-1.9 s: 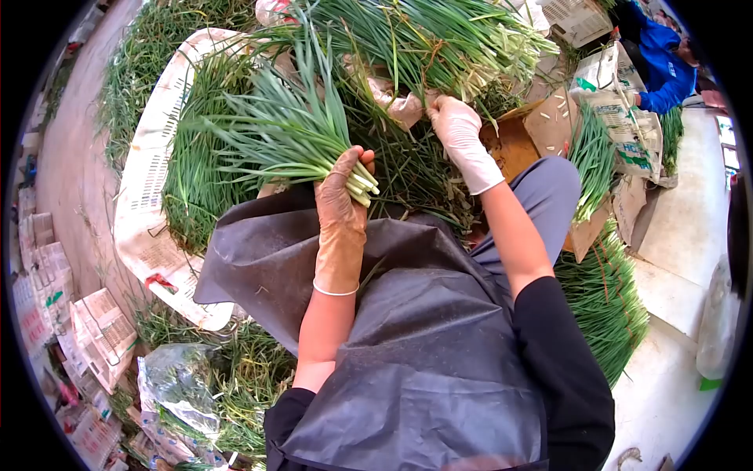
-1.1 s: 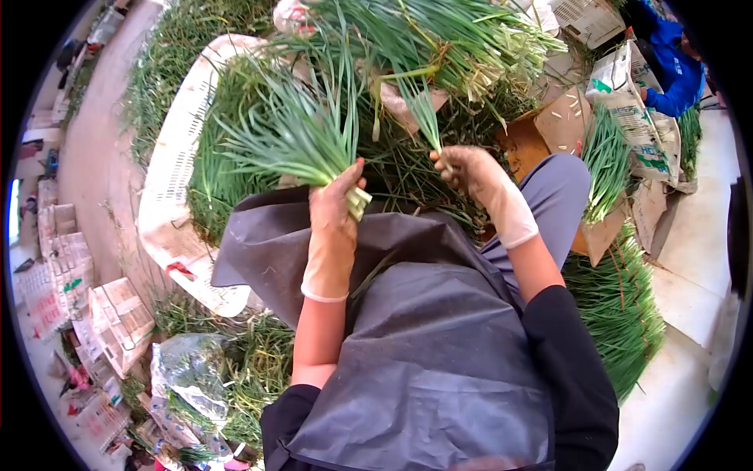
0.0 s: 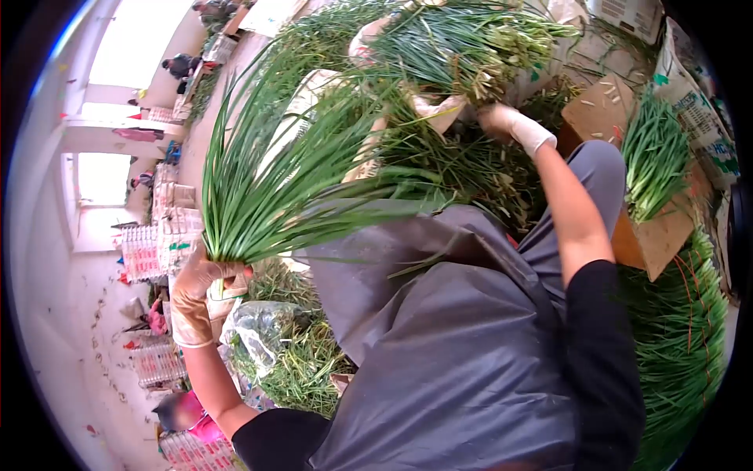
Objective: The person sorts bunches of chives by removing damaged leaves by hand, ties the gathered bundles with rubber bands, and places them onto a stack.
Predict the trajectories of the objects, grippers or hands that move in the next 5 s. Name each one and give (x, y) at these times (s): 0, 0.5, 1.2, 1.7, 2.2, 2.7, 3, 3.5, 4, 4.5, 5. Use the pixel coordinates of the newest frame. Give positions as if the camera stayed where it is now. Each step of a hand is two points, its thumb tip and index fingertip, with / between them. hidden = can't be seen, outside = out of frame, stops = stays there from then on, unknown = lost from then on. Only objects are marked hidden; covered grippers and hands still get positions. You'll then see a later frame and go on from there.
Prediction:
large bunch of green chives: (265, 194) (275, 93) (343, 92) (361, 80) (341, 54) (305, 60) (300, 83) (295, 92) (303, 84) (307, 87) (346, 83)
left hand: (243, 268)/(241, 246) (295, 136)/(292, 129) (396, 116)/(382, 91) (329, 98)/(337, 83) (314, 99)/(298, 76) (299, 106)/(281, 89) (319, 118)/(315, 102) (343, 133)/(336, 104) (347, 135)/(331, 74) (311, 143)/(315, 124) (337, 144)/(341, 126)
right hand: (470, 113)/(467, 112) (337, 175)/(352, 150) (427, 186)/(423, 129) (465, 117)/(478, 49) (441, 110)/(490, 75) (415, 218)/(415, 216) (451, 105)/(469, 111) (318, 97)/(300, 44) (360, 50)/(366, 42) (542, 55)/(527, 41) (453, 86)/(475, 68)

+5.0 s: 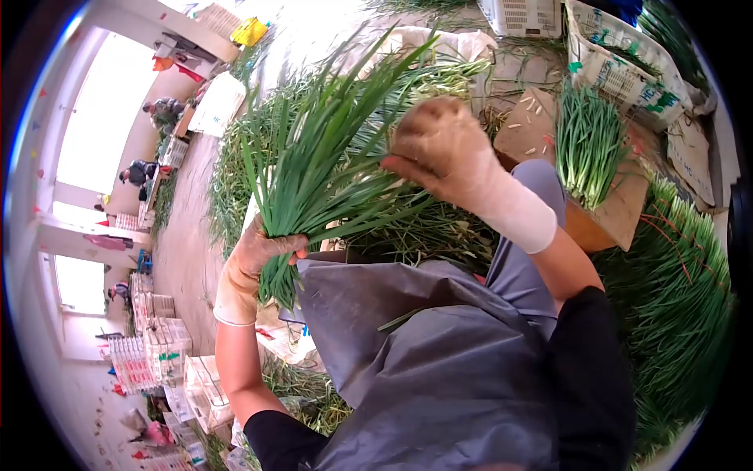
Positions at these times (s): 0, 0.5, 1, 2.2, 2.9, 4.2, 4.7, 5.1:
large bunch of green chives: (300, 183) (356, 144) (535, 57) (590, 155) (590, 155) (574, 135) (569, 141) (569, 143)
red bundle tie: hidden hidden (601, 135) (540, 146) (555, 140) stops
left hand: (305, 239)/(304, 222) (338, 220)/(339, 204) (575, 13)/(565, 20) (540, 145)/(538, 136) (559, 138)/(559, 137) (558, 133)/(560, 131) stops
right hand: (387, 167)/(402, 145) (409, 160)/(411, 156) (519, 128)/(560, 78) (620, 200)/(622, 199) (624, 183)/(625, 180) (569, 137)/(570, 134) (566, 134)/(566, 113) (564, 131)/(562, 118)

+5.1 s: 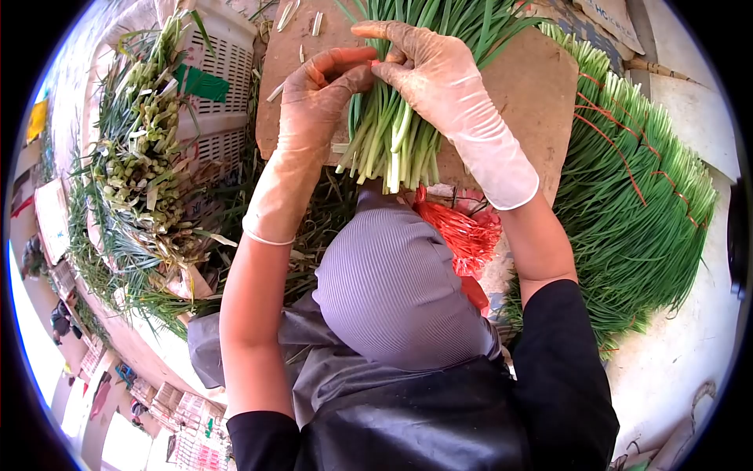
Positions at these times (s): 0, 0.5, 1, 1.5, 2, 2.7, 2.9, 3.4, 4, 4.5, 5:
large bunch of green chives: (402, 82) (424, 87) (483, 65) (483, 58) outside (431, 8) (424, 9) (430, 10) (482, 105) (506, 96) (513, 88)
red bundle tie: (372, 62) (424, 75) (475, 93) (474, 85) (446, 64) (389, 30) (365, 42) (366, 39) (353, 99) (357, 111) hidden
left hand: (371, 72)/(367, 54) (433, 53)/(438, 39) (472, 118)/(413, 66) (492, 64)/(481, 70) (452, 75)/outside outside (367, 126)/(343, 110) (357, 146)/(337, 96) (315, 153)/(318, 58) (358, 61)/(350, 51) (351, 96)/(340, 42)
right hand: (379, 67)/(367, 34) (410, 68)/(414, 51) (515, 114)/(515, 102) (512, 89)/(495, 93) (519, 47)/(509, 31) (425, 62)/(422, 74) (392, 61)/(401, 74) (387, 56)/(393, 63) (326, 23)/(334, 18) (351, 20)/(359, 14) (355, 40)/(357, 39)

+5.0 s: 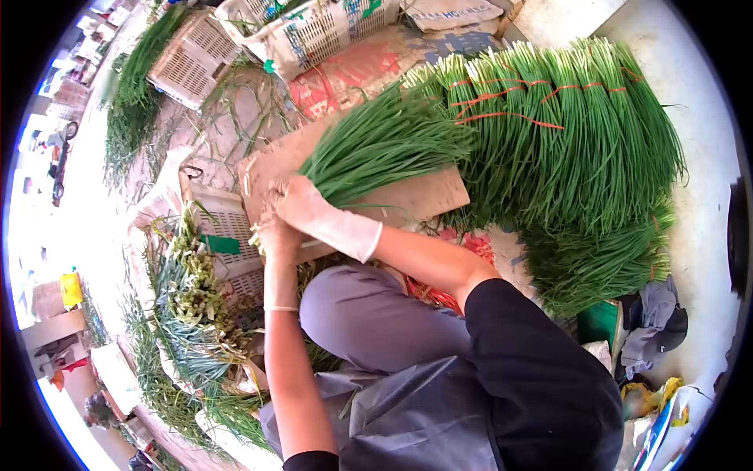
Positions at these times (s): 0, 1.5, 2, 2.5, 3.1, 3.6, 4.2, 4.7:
large bunch of green chives: (359, 159) (647, 180) (665, 162) (665, 162) (665, 162) hidden hidden hidden
red bundle tie: hidden hidden hidden (414, 262) (317, 184) (324, 206) (273, 232) (273, 232)
left hand: (301, 217)/(277, 191) (276, 326)/(267, 307) (296, 372)/(289, 362) (295, 376)/(288, 363) (276, 361)/(268, 346) (248, 422)/(243, 411) (271, 395)/(262, 399) (285, 388)/(280, 387)
right hand: (269, 194)/(272, 191) (614, 108)/(625, 91) (444, 259)/(442, 258) (441, 274)/(438, 268) (355, 155)/(350, 158) (229, 300)/(226, 295) (233, 364)/(234, 348) (235, 362)/(232, 346)

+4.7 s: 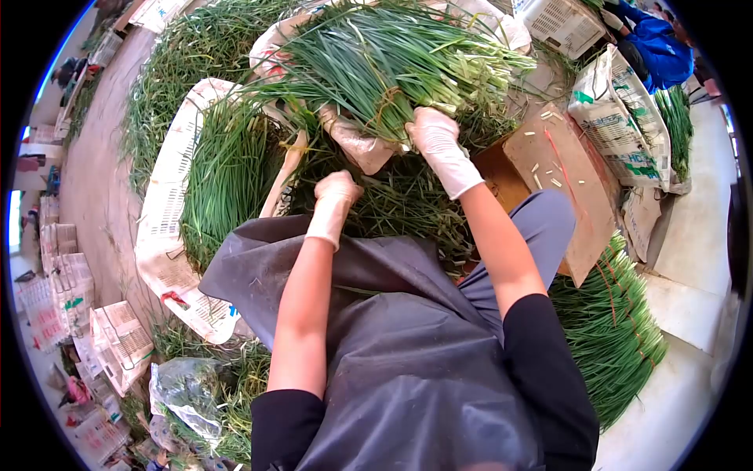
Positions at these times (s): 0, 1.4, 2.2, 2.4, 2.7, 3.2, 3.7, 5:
small bunch of green chives: hidden (374, 138) (342, 166) (345, 160) (342, 174) (270, 170) (304, 168) (291, 174)
left hand: (360, 189)/(346, 180) (361, 178)/(364, 170) (344, 175)/(355, 172) (352, 177)/(361, 174) (356, 185)/(367, 176) (294, 178)/(298, 168) (330, 169)/(332, 170) (323, 173)/(322, 175)
right hand: (407, 122)/(420, 115) (392, 186)/(391, 190) (413, 200)/(406, 209) (382, 193)/(382, 194) (382, 198)/(380, 204) (366, 165)/(380, 164) (377, 183)/(381, 175) (391, 192)/(403, 190)

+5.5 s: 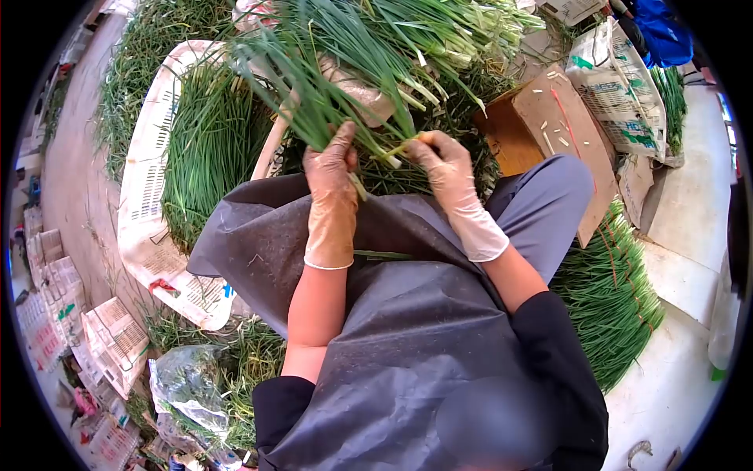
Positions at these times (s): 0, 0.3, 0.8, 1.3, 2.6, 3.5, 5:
small bunch of green chives: (318, 118) (306, 122) (325, 124) (285, 129) (285, 122) (324, 124) (277, 112)
left hand: (350, 124)/(341, 123) (334, 119)/(333, 116) (363, 124)/(357, 124) (318, 115)/(311, 112) (317, 116)/(323, 111) (354, 115)/(359, 118) (306, 110)/(312, 101)
right hand: (415, 146)/(413, 148) (434, 155)/(429, 159) (410, 156)/(416, 155) (434, 184)/(437, 181) (404, 97)/(413, 97) (405, 154)/(406, 151) (381, 142)/(388, 132)

